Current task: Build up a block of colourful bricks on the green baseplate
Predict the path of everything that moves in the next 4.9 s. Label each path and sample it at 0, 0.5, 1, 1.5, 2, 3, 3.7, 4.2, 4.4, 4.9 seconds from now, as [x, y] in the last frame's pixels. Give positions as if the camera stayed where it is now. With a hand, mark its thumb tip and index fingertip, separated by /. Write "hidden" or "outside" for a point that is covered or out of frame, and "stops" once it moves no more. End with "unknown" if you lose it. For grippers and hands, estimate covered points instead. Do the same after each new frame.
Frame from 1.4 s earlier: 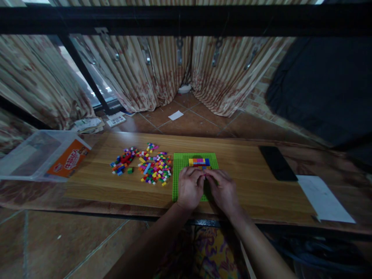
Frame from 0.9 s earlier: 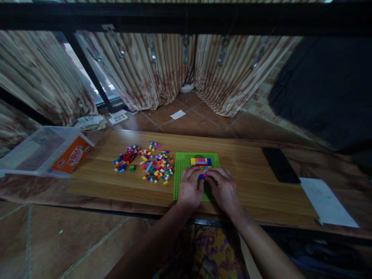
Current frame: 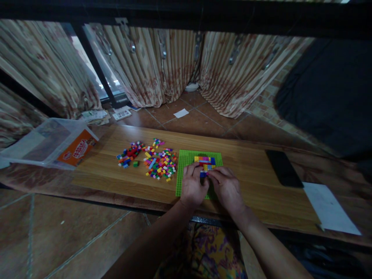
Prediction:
left hand: [204, 177]/[205, 169] [205, 188]/[209, 174] [204, 188]/[209, 175] [204, 188]/[209, 174] [170, 196]/[174, 181] [151, 190]/[152, 179] [137, 171]/[142, 165] [147, 165]/[150, 166] [147, 163]/[150, 166] [173, 174]/[172, 174]
right hand: [210, 174]/[205, 176] [216, 177]/[214, 171] [213, 172]/[214, 169] [211, 172]/[214, 169] [218, 176]/[218, 172] [211, 170]/[211, 170] [220, 175]/[219, 174] [221, 177]/[220, 175] [221, 177]/[220, 175] [212, 184]/[210, 178]

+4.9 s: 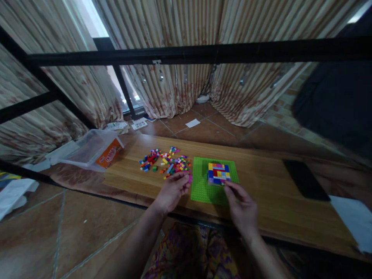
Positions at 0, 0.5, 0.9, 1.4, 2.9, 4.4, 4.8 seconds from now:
magenta brick: [190, 178] [219, 206] [225, 182] stops
left hand: [191, 177]/[189, 178] [222, 200]/[219, 204] [210, 184]/[211, 182] [213, 182]/[217, 176] [195, 189]/[197, 183] [159, 160]/[159, 154] [156, 171]/[150, 161]
right hand: [227, 189]/[225, 184] [223, 207]/[218, 200] [229, 186]/[226, 184] [227, 183]/[224, 181] [244, 173]/[240, 170] [166, 165]/[175, 156] [177, 150]/[178, 145]

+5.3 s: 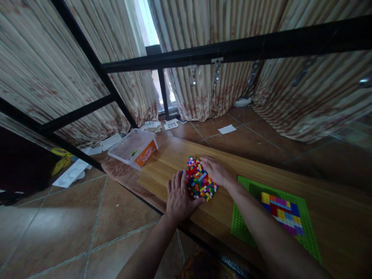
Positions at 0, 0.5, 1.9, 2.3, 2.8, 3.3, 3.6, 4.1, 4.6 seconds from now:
left hand: [204, 200]/[185, 172] [190, 176]/[188, 170] [257, 187]/[263, 189] [264, 187]/[264, 196] [264, 188]/[265, 194] [264, 188]/[266, 192] [264, 188]/[265, 193] [217, 201]/[218, 197] [171, 170]/[172, 164]
right hand: [201, 162]/[197, 162] [213, 166]/[206, 163] [291, 198]/[281, 196] [282, 195]/[273, 195] [282, 196]/[273, 195] [279, 196]/[272, 194] [278, 196]/[273, 191] [326, 234]/[314, 225] [256, 229]/[248, 220]

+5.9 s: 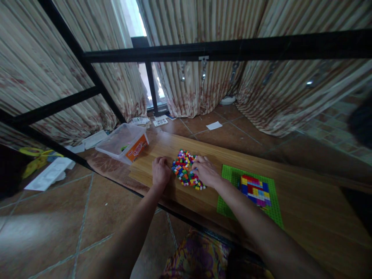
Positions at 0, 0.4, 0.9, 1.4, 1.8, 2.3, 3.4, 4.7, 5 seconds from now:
long light blue brick: [194, 170] [197, 172] [194, 172] [230, 186] [247, 191] [213, 205] [251, 185] [250, 180] [254, 182]
left hand: [164, 163]/[168, 160] [165, 163]/[168, 160] [165, 164]/[168, 160] [162, 162]/[165, 158] [219, 184]/[216, 174] [216, 204]/[213, 207] [244, 185]/[247, 182] [243, 173]/[247, 175] [244, 171]/[246, 177]
right hand: [194, 171]/[193, 172] [199, 172]/[197, 173] [199, 172]/[197, 174] [236, 189]/[232, 189] [257, 199]/[253, 194] [224, 204]/[220, 203] [260, 189]/[253, 188] [261, 179]/[254, 180] [263, 172]/[257, 173]

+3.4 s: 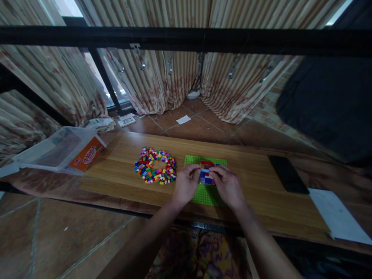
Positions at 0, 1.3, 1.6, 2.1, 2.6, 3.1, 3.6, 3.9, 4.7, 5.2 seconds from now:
small blue brick: hidden hidden hidden hidden hidden hidden [156, 172] [167, 192] hidden hidden
left hand: [199, 171]/[202, 168] [201, 161]/[204, 162] [201, 159]/[204, 164] [201, 161]/[204, 164] [132, 164]/[133, 161] [138, 165]/[139, 164] [160, 176]/[157, 168] [173, 196]/[166, 183] [148, 170]/[153, 165] [137, 177]/[142, 173]
right hand: [211, 172]/[207, 172] [212, 163]/[209, 165] [214, 157]/[212, 159] [211, 162]/[210, 163] [222, 164]/[217, 165] [220, 166]/[217, 165] unknown

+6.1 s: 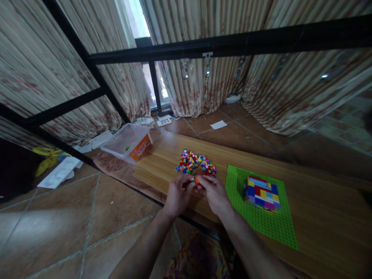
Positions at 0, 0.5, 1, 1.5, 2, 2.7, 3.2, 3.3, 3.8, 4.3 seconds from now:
long red brick: hidden hidden [184, 162] [184, 165] [193, 168] [257, 179] [257, 183] stops
left hand: [196, 184]/[196, 182] [192, 170]/[199, 166] [178, 163]/[180, 164] [181, 167]/[182, 166] [189, 170]/[190, 170] [243, 175]/[246, 172] [251, 177]/[253, 175] stops
right hand: [196, 176]/[195, 179] [204, 172]/[203, 169] [194, 166]/[190, 165] [190, 165]/[186, 163] [199, 169]/[196, 169] [269, 183]/[262, 182] [269, 183]/[264, 184] [268, 183]/[264, 185] [263, 182]/[263, 184] [266, 176]/[261, 175]

